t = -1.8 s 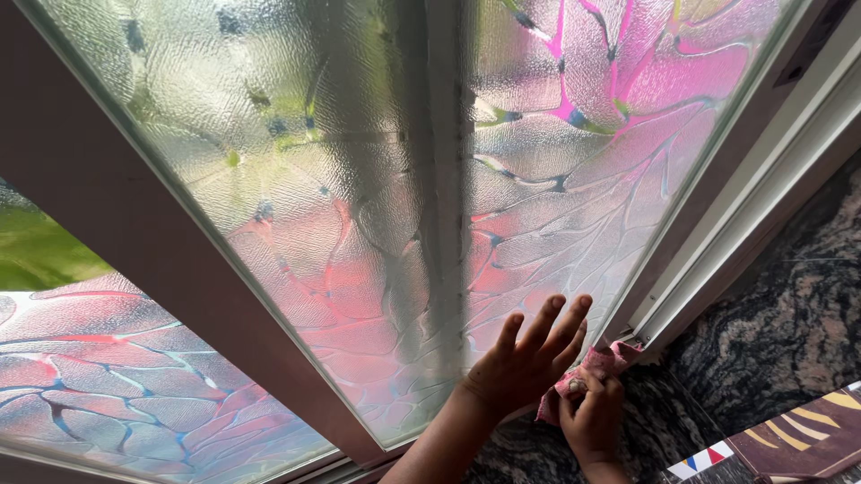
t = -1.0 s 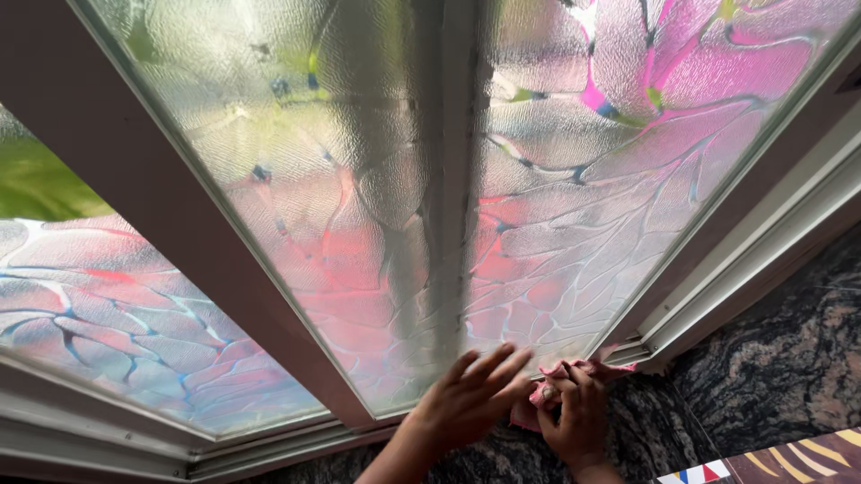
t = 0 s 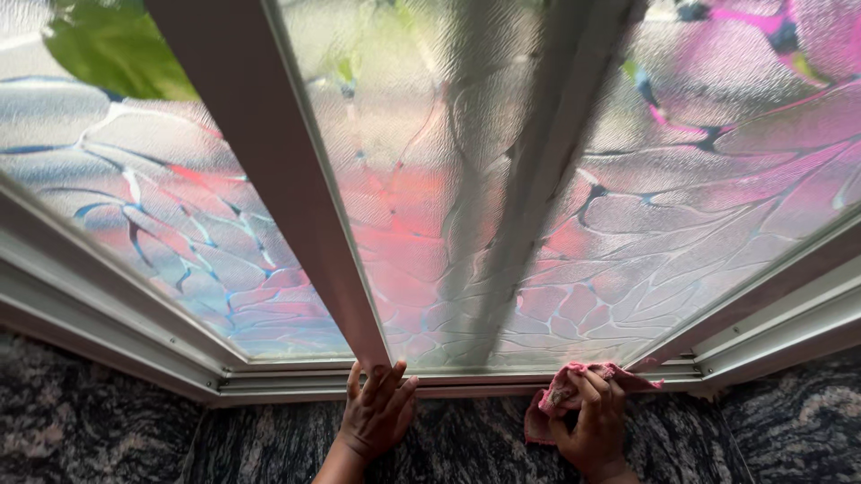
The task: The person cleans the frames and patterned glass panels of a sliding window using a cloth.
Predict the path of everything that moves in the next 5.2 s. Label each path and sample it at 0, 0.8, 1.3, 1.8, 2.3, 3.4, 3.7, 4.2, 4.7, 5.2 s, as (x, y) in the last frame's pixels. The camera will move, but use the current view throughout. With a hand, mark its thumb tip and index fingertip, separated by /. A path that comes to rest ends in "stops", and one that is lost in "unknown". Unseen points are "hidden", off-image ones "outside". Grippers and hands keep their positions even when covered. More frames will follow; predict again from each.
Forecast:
pink cleaning cloth: (572, 393) (509, 397) (503, 396) (456, 395) (423, 389) (398, 356) (378, 299) (388, 372) (401, 386) (422, 400)
left hand: (410, 403)/(416, 379) (403, 404)/(412, 380) (392, 407)/(382, 389) (397, 417)/(384, 394) (388, 402)/(383, 393) (373, 405)/(368, 391) (357, 401)/(346, 384) (360, 405)/(331, 384) (379, 409)/(362, 393) (391, 410)/(393, 382)
right hand: (556, 407)/(574, 373) (486, 414)/(505, 380) (497, 404)/(512, 376) (441, 423)/(447, 380) (389, 425)/(382, 393) (382, 373)/(375, 365) (313, 342)/(313, 298) (369, 400)/(355, 382) (384, 415)/(378, 400) (399, 429)/(404, 405)

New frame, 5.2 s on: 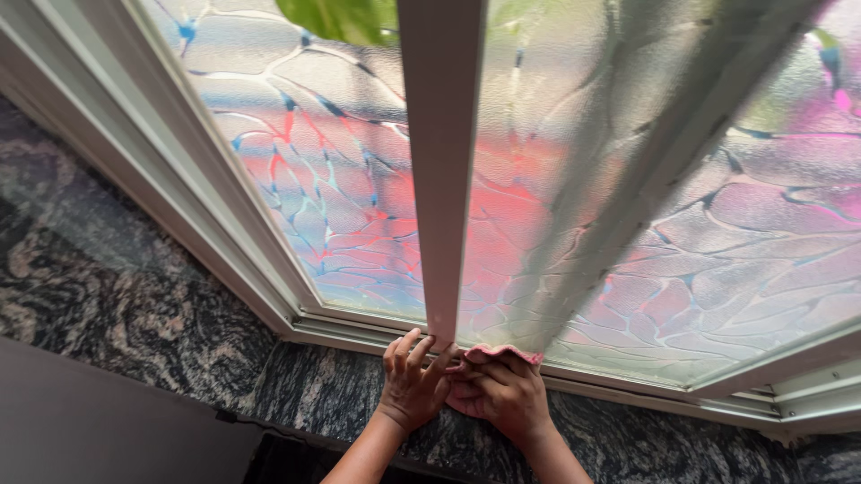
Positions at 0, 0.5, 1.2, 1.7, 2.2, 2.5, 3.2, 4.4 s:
pink cleaning cloth: (482, 368) (558, 388) (488, 372) (562, 392) (645, 404) (595, 393) (614, 402) (860, 398)
left hand: (447, 374)/(455, 347) (456, 377)/(457, 347) (451, 373)/(459, 347) (444, 369)/(459, 345) (444, 366)/(460, 343) (445, 368)/(463, 346) (498, 400)/(518, 373) (576, 416)/(600, 417)
right hand: (455, 390)/(464, 369) (517, 394)/(542, 392) (470, 382)/(460, 358) (567, 400)/(558, 376) (654, 415)/(660, 390) (600, 404)/(608, 381) (625, 413)/(628, 390) outside

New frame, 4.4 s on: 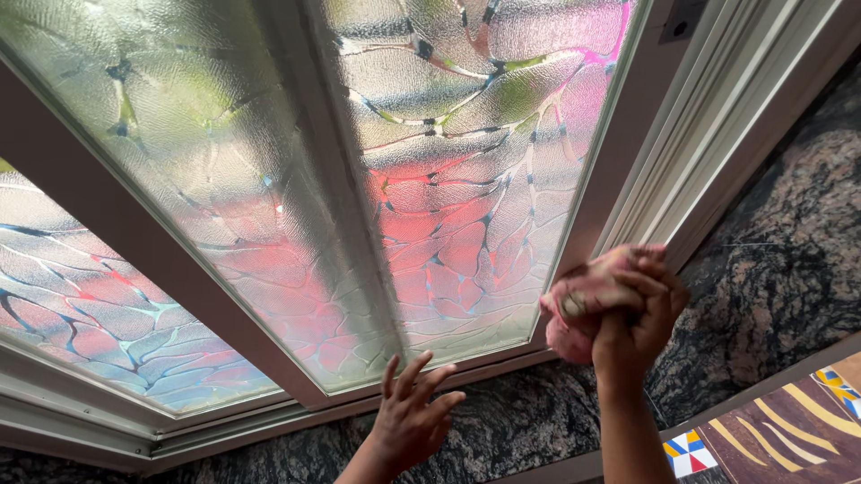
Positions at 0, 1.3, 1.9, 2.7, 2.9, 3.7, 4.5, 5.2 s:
pink cleaning cloth: (592, 298) (520, 356) (542, 358) (577, 185) (556, 235) (518, 350) (585, 159) (625, 26)
left hand: (441, 408)/(458, 399) (451, 394)/(467, 352) (455, 399)/(471, 365) (517, 213)/(544, 103) (521, 205)/(544, 100) (513, 200)/(549, 103) (512, 206)/(532, 102) (510, 202)/(531, 106)
right hand: (618, 295)/(619, 278) (526, 336)/(550, 321) (549, 336)/(574, 327) (590, 158)/(649, 118) (569, 215)/(621, 192) (523, 333)/(549, 318) (587, 128)/(686, 87) outside

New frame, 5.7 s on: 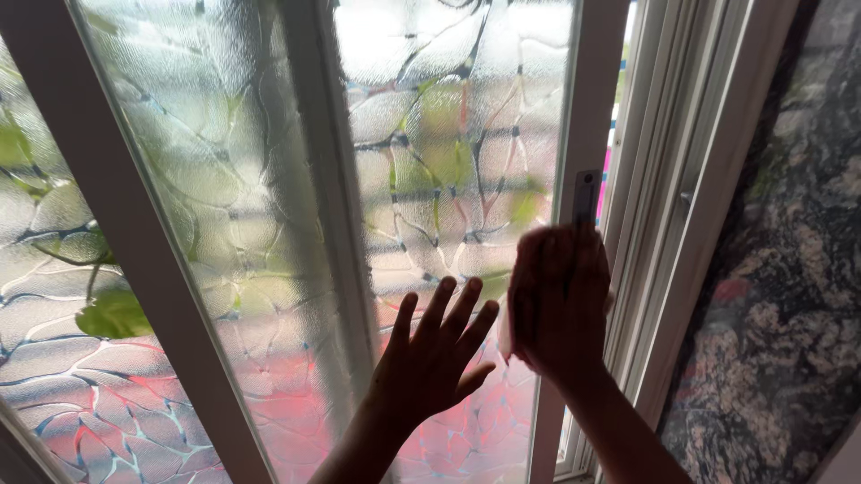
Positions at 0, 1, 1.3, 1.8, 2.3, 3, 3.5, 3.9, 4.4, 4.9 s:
pink cleaning cloth: (535, 289) (554, 223) (559, 113) outside outside outside outside outside outside outside
left hand: (490, 363)/(488, 299) (484, 363)/(488, 310) (485, 335)/(495, 284) (457, 133)/(471, 27) outside outside outside outside outside outside
right hand: (520, 287)/(535, 238) (541, 196)/(584, 143) (515, 129)/(573, 4) (524, 1)/outside outside outside outside outside outside outside

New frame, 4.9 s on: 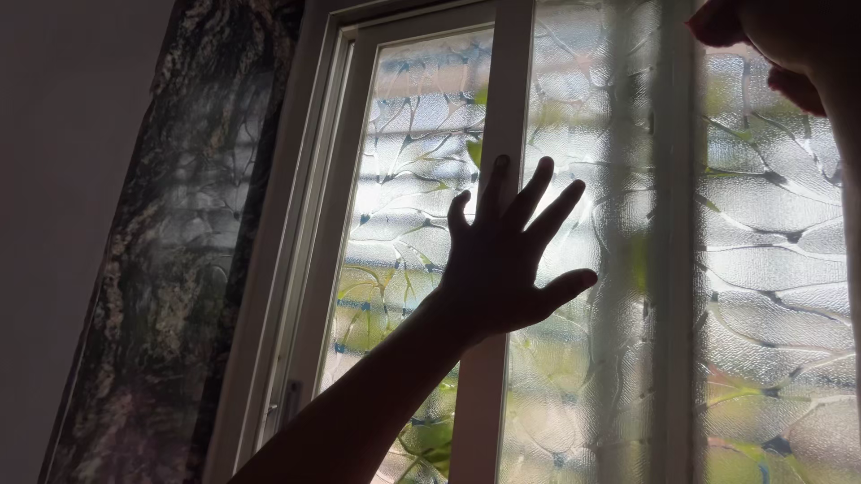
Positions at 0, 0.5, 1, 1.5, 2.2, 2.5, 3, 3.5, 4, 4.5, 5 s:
pink cleaning cloth: (747, 40) (628, 53) (538, 56) (521, 60) (598, 59) (589, 81) (581, 138) (564, 171) (556, 230) (564, 287) (558, 340)
left hand: (592, 283)/(574, 185) (571, 260)/(502, 156) (556, 264)/(464, 168) (534, 262)/(446, 184) (518, 273)/(422, 194) (514, 290)/(424, 212) (510, 359)/(427, 271) (507, 419)/(431, 319) outside/(430, 371) (449, 381)/(406, 295) (447, 376)/(451, 327)
right hand: (677, 14)/(705, 21) (593, 28)/(618, 38) (528, 39)/(559, 60) (490, 65)/(534, 38) (491, 137)/(488, 63) (485, 158)/(474, 92) (480, 208)/(465, 142) (467, 247)/(449, 148) (465, 290)/(466, 190) (458, 316)/(475, 249) (448, 357)/(462, 293)

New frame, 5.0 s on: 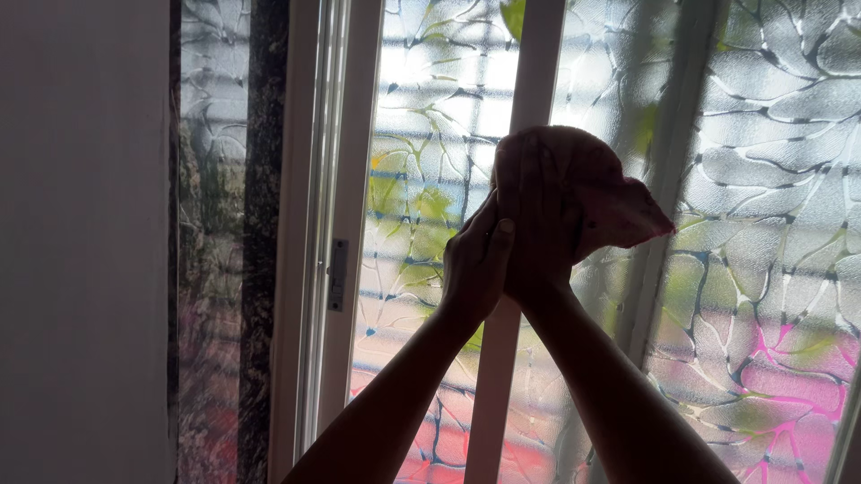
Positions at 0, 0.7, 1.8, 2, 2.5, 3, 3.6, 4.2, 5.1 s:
pink cleaning cloth: (589, 191) (568, 263) (542, 404) (537, 431) (529, 482) outside outside outside outside
left hand: (504, 221)/(499, 185) (492, 315)/(486, 275) (474, 450)/(470, 410) (471, 474)/(468, 440) outside outside outside outside outside
right hand: (492, 211)/(511, 156) (513, 286)/(529, 230) (499, 425)/(490, 387) (494, 452)/(489, 414) outside/(482, 463) outside outside outside outside

